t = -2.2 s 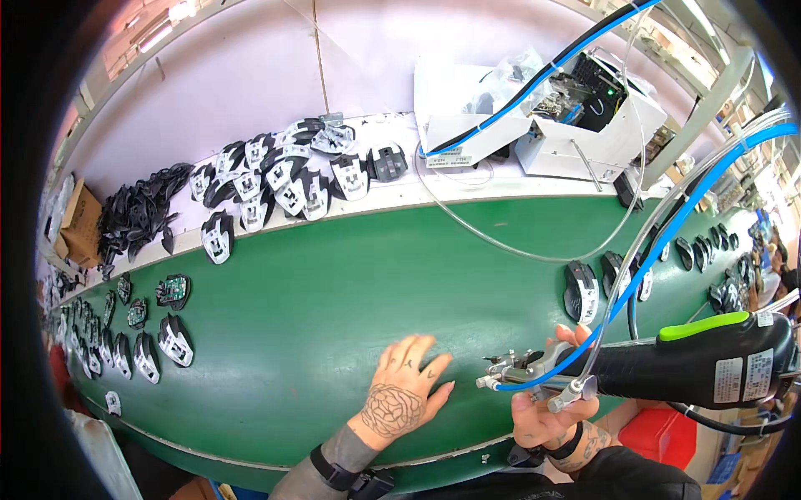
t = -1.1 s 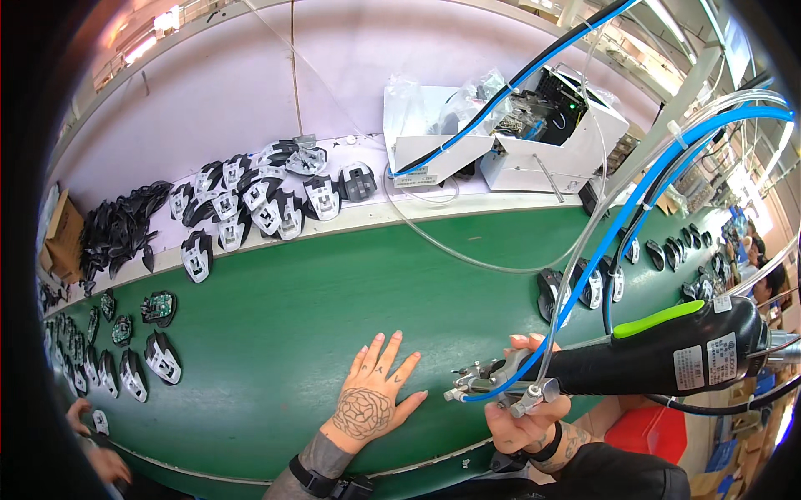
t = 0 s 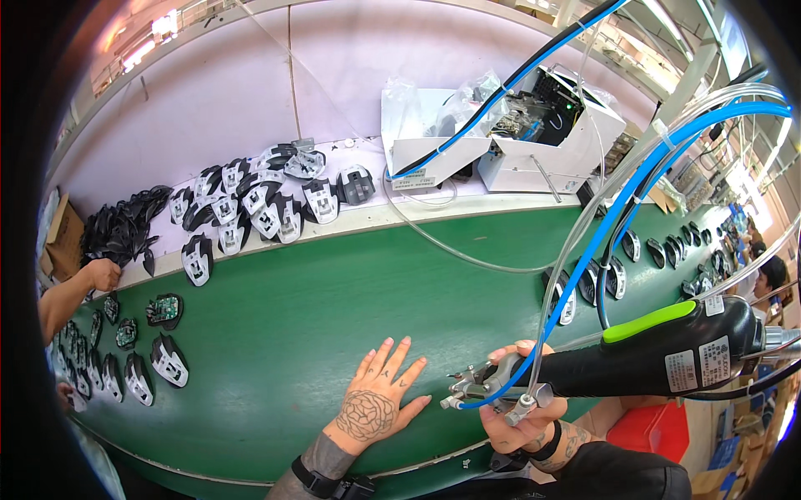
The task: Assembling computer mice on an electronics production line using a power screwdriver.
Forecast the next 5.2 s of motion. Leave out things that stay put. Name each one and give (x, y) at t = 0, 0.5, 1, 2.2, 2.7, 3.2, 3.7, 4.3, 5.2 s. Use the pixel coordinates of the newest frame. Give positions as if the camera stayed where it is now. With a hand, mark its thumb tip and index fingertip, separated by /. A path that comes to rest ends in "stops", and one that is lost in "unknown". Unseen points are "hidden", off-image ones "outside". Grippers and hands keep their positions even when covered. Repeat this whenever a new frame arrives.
right hand: (479, 407)/(526, 403) (482, 407)/(525, 405) (481, 407)/(519, 409) (480, 409)/(522, 407) (481, 410)/(519, 411) (483, 410)/(523, 407) (483, 411)/(519, 413) stops

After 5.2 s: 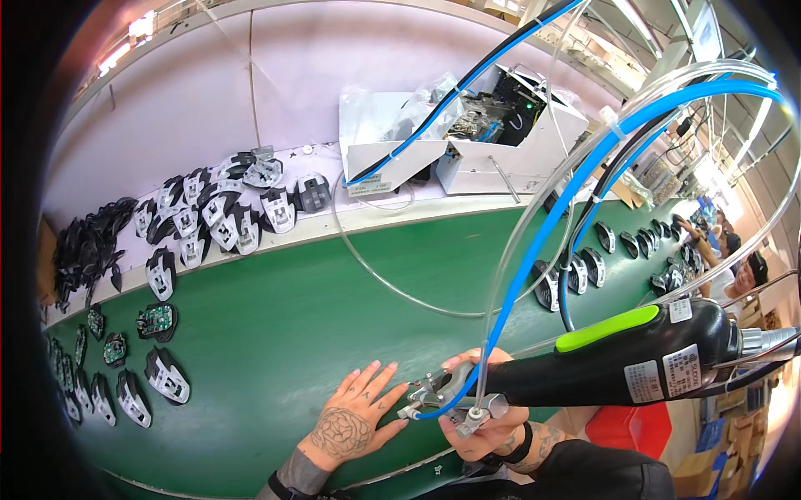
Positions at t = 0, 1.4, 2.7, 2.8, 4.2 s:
black and green power screwdriver: (595, 370) (570, 340) (589, 350) (591, 350) (582, 346)
black and white mouse shell: (166, 376) (180, 361) (199, 368) (201, 368) (211, 379)
black and white mouse shell: (133, 399) (133, 399) (133, 399) (133, 399) (129, 342)
left hand: (404, 422)/(406, 386) (192, 349)/(170, 318) (215, 370)/(195, 343) (216, 369)/(196, 343) (136, 365)/(130, 316)
right hand: (440, 418)/(469, 421) (448, 407)/(475, 407) (486, 404)/(505, 353) (490, 404)/(506, 349) (484, 395)/(506, 385)

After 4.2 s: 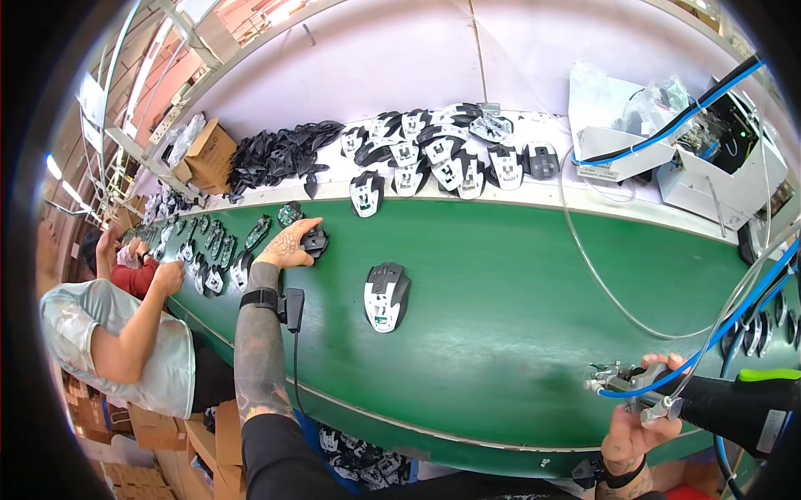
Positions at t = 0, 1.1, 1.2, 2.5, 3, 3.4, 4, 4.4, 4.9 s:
black and green power screwdriver: (722, 406) (723, 405) (726, 407) (700, 399) (686, 377) (682, 383) (699, 391) (693, 384) (687, 410)
black and white mouse shell: (386, 296) (386, 296) (386, 296) (498, 340) (514, 356) (513, 362) (518, 358) (522, 369) (490, 339)
black and white mouse shell: (312, 241) (328, 264) (329, 261) (345, 284) stops
left hand: (310, 262)/(320, 221) (347, 251)/(333, 233) (347, 250)/(332, 233) (490, 294)/(518, 287) (511, 327)/(540, 299) (507, 333)/(539, 300) (516, 325)/(537, 302) (520, 338)/(550, 310) (489, 302)/(500, 278)

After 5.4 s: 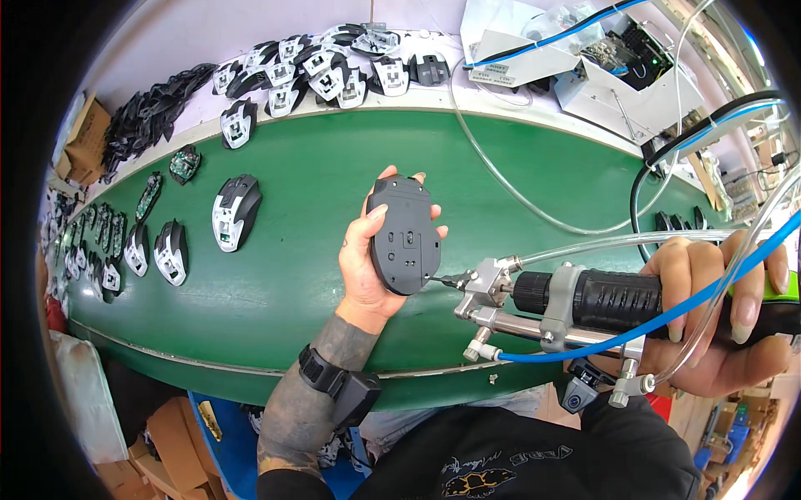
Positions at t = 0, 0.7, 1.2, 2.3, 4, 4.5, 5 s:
black and green power screwdriver: (626, 304) (630, 303) (671, 309) (670, 319) (700, 249) (693, 230) (705, 260)
black and white mouse shell: (403, 235) (412, 231) (381, 245) (550, 247) stops
black and white mouse shell: (235, 212) (235, 212) (235, 212) (235, 212) (440, 252) (469, 257) (419, 230)
left hand: (378, 210)/(397, 169) (376, 211)/(396, 170) (393, 206)/(399, 186) (367, 197)/(334, 163) (411, 217)/(440, 198) (433, 225)/(463, 208) (408, 208)/(410, 192)

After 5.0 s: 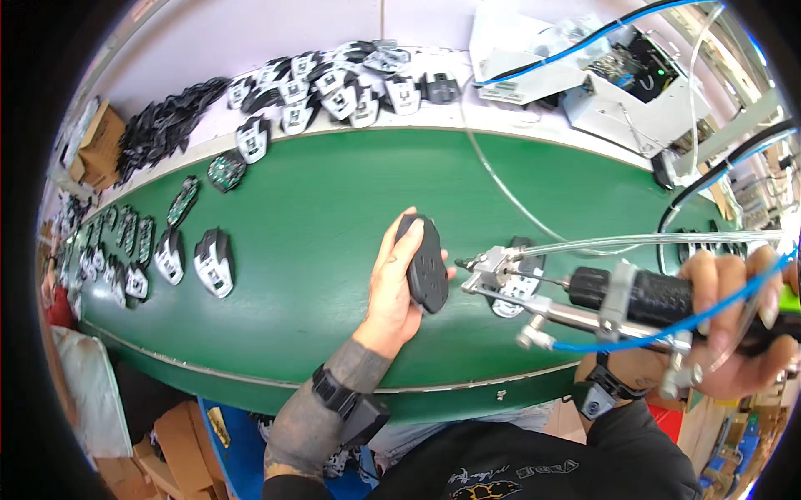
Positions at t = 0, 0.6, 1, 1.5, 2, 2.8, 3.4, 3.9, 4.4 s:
black and green power screwdriver: (661, 300) (617, 361) (616, 375) (617, 368) (618, 378) (684, 373) (697, 374) (695, 368) (702, 377)
black and white mouse shell: (423, 264) (427, 279) (429, 285) (387, 274) (388, 284) (403, 278) (421, 290) stops
black and white mouse shell: (214, 262) (214, 262) (214, 262) (214, 262) (214, 262) (214, 262) (214, 262) (214, 282) (313, 222)
mouse base with green circuit board: (227, 170) (227, 170) (227, 170) (227, 170) (227, 170) (227, 170) (260, 190) (307, 218) hidden
left hand: (417, 230)/(420, 211) (417, 246)/(419, 207) (415, 251)/(424, 214) (371, 228)/(386, 196) (373, 236)/(391, 199) (428, 268)/(408, 222) (268, 205)/(246, 186) (252, 257)/(223, 234) (344, 207)/(306, 181)
right hand: (783, 362)/(797, 271) (761, 437)/(770, 360) unknown

